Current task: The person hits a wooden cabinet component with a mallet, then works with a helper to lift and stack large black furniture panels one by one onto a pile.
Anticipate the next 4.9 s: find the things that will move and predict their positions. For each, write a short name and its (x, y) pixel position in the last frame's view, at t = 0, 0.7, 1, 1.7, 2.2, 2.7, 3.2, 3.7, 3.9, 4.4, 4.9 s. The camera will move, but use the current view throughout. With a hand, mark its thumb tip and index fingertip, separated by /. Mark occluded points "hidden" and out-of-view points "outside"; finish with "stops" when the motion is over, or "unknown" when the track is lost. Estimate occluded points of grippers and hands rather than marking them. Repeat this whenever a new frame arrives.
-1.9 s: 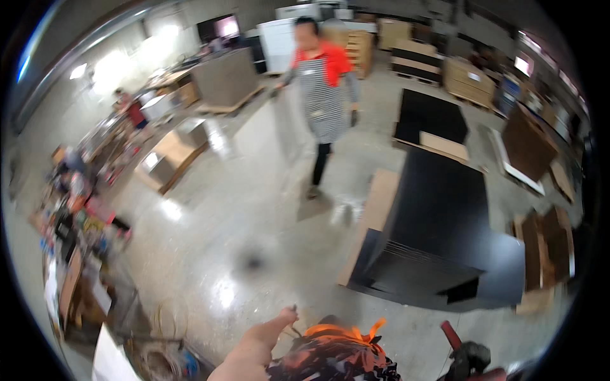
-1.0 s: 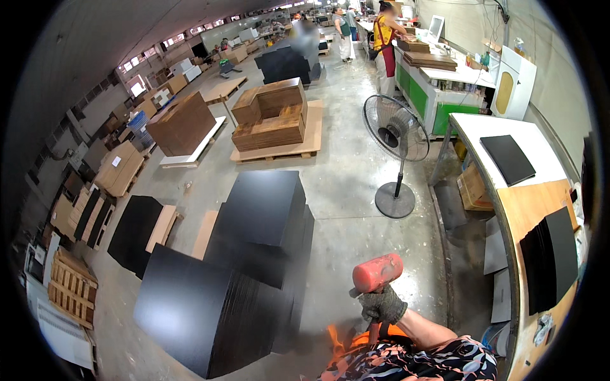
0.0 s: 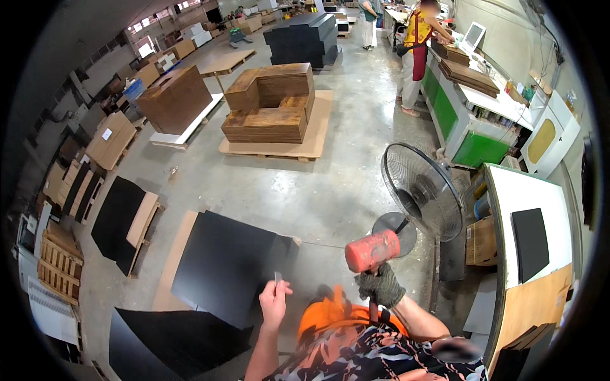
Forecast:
red rubber mallet: (373, 265) (329, 176) (348, 142) (340, 89) (355, 77) (362, 65) (336, 52) (307, 77) (293, 77) (292, 92) (287, 97)
small metal blade: (277, 278) (271, 210) (288, 181) (300, 131) hidden hidden hidden hidden (338, 106) hidden hidden
left hand: (280, 284)/(286, 286) (274, 213)/(279, 219) (291, 182)/(293, 189) (300, 132)/(301, 138) (304, 114)/(305, 119) (324, 98)/(324, 102) (315, 82)/(315, 87) (324, 104)/(329, 104) (340, 105)/(343, 106) (314, 108)/(315, 111) (307, 106)/(308, 108)
right hand: (358, 281)/(360, 276) (323, 194)/(322, 192) (341, 166)/(343, 165) (343, 115)/(347, 116) (350, 91)/(352, 92) (360, 82)/(362, 83) (341, 68)/(341, 68) (308, 83)/(307, 86) (297, 83)/(296, 84) (307, 97)/(309, 101) (297, 102)/(299, 105)

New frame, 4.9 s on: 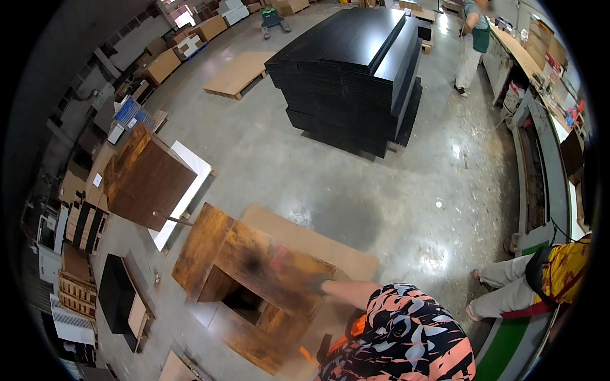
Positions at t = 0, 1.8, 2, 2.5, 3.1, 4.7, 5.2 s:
red rubber mallet: (289, 264) (264, 271) (268, 279) (276, 278) stops
small metal blade: hidden outside outside (316, 374) (279, 323) (287, 338) (299, 332)
left hand: (291, 369)/(292, 370) outside outside outside (278, 326)/(280, 325) (295, 339)/(293, 340) (297, 328)/(299, 328)
right hand: (303, 287)/(308, 283) (307, 265)/(313, 264) (328, 271)/(334, 267) (402, 287)/(406, 289) (422, 322)/(423, 319) (436, 312)/(438, 314) (457, 283)/(457, 284)

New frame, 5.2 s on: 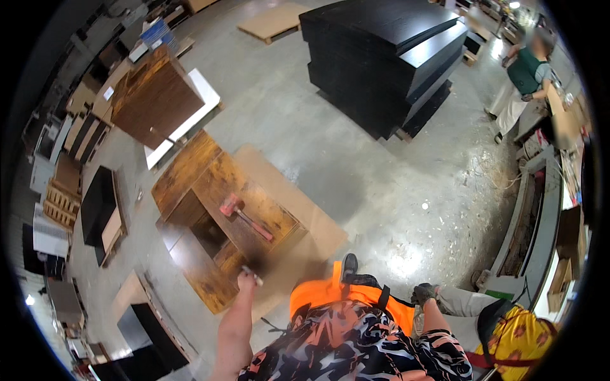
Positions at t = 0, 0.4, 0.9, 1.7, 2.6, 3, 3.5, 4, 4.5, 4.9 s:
small metal blade: (253, 275) (270, 245) (276, 234) hidden hidden hidden hidden hidden hidden hidden
left hand: (252, 270)/(254, 272) (266, 242)/(267, 244) (275, 238)/(274, 240) (325, 218)/(323, 219) (384, 157)/(379, 161) (380, 150)/(373, 153) (370, 151)/(363, 154) (359, 156)/(351, 159) (366, 159)/(358, 162) (380, 160)/(375, 161)
right hand: (415, 290)/(414, 292) (429, 297)/(426, 300) (431, 286)/(430, 289) (411, 217)/(406, 212) (424, 199)/(424, 198) (419, 207)/(417, 209) (411, 219)/(411, 220) (414, 227)/(412, 236) (419, 226)/(414, 233) (426, 223)/(423, 226)

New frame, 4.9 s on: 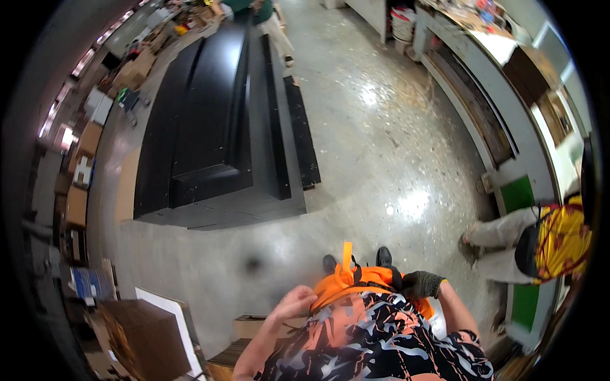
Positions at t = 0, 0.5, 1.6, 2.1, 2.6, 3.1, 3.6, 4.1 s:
long black furniture panel: (212, 100) (212, 100) (214, 115) (220, 109) (222, 122) (218, 121) (214, 124) (211, 116)
left hand: (314, 298)/(312, 297) (277, 293)/(276, 291) (194, 203)/(184, 204) (209, 187)/(207, 189) (211, 190)/(210, 193) (216, 192)/(214, 196) (214, 191)/(215, 198) (218, 193)/(218, 200)
right hand: (402, 297)/(401, 291) (361, 238)/(365, 227) (262, 178)/(276, 166) (265, 167)/(283, 161) (271, 167)/(286, 164) (279, 168)/(291, 167) (283, 166)/(293, 167) (284, 167)/(295, 171)

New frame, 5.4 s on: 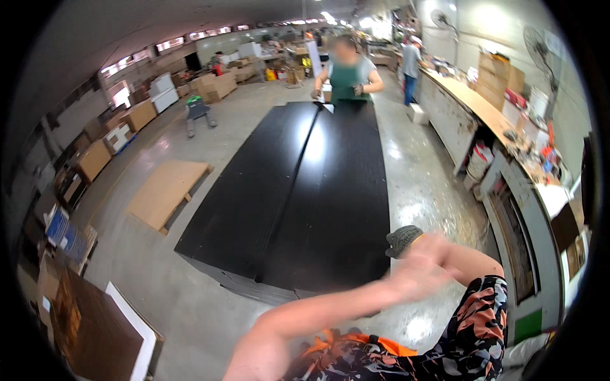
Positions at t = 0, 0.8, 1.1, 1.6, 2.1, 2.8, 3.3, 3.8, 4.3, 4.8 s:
long black furniture panel: (355, 190) (336, 189) stops
long black furniture panel: (274, 176) (274, 176) (274, 176) (274, 176) (274, 176) (274, 176) (275, 178) (270, 181) (295, 177) (337, 188)
left hand: (441, 275)/(433, 248) (499, 354)/(495, 334) outside/(477, 360) (490, 375)/(505, 347) (453, 380)/(474, 358) (284, 308)/(288, 301) (218, 252)/(208, 245) (233, 234)/(228, 235) (257, 258)/(249, 260) (288, 276)/(280, 265)
right hand: (384, 259)/(394, 251) (431, 231)/(434, 219) (448, 239)/(447, 224) (461, 151)/(458, 135) (440, 268)/(429, 252) (326, 256)/(323, 254) (290, 252)/(286, 254) (281, 251)/(285, 255) (339, 265)/(338, 267) (379, 270)/(405, 266)

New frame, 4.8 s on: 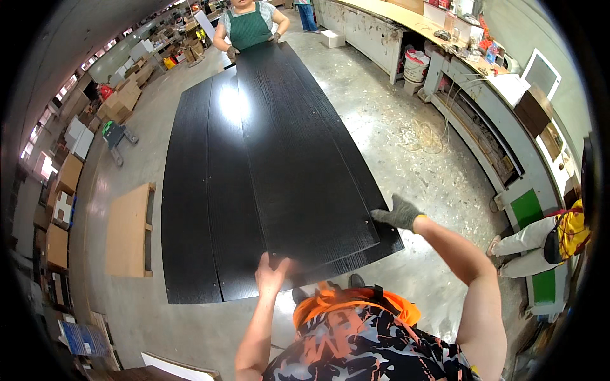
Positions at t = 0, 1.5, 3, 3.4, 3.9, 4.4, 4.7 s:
long black furniture panel: (297, 157) (323, 145) (293, 145) (444, 169) stops
left hand: (286, 262)/(272, 254) (312, 276)/(292, 267) (501, 310)/(514, 292) (476, 310)/(500, 295) (465, 302)/(488, 278) (473, 321)/(493, 287) (492, 329)/(507, 312)
right hand: (374, 216)/(395, 200) (387, 250)/(386, 238) (391, 230)/(389, 221) (383, 246)/(390, 235) (388, 250)/(398, 244) (385, 245)/(394, 240) (384, 246)/(392, 240)

